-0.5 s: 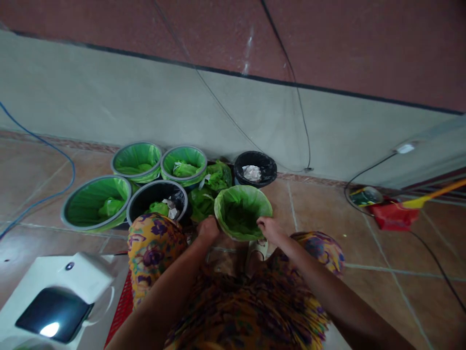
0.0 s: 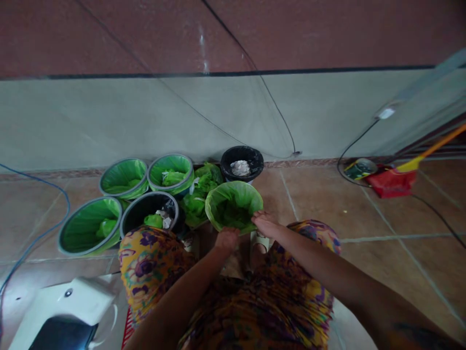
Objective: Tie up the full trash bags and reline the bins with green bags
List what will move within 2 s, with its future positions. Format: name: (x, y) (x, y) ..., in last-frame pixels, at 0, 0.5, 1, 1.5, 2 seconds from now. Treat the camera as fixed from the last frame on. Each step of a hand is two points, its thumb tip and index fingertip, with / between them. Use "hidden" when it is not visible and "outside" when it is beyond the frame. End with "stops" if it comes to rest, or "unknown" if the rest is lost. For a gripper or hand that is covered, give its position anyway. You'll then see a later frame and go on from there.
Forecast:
left hand: (237, 240)/(239, 237) (228, 235)/(228, 237) (252, 236)/(253, 227) (245, 241)/(243, 240) (253, 238)/(251, 222)
right hand: (256, 225)/(252, 224) (260, 217)/(252, 214) (264, 211)/(264, 213) (257, 209)/(258, 211) unknown

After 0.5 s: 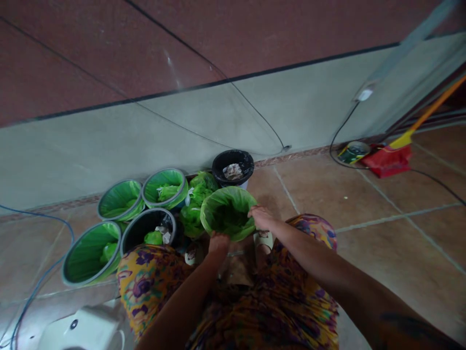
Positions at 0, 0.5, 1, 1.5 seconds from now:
left hand: (226, 242)/(227, 243) (250, 239)/(250, 229) (245, 245)/(244, 244) (252, 240)/(248, 225)
right hand: (256, 219)/(248, 216) (259, 211)/(260, 213) (253, 211)/(255, 212) unknown

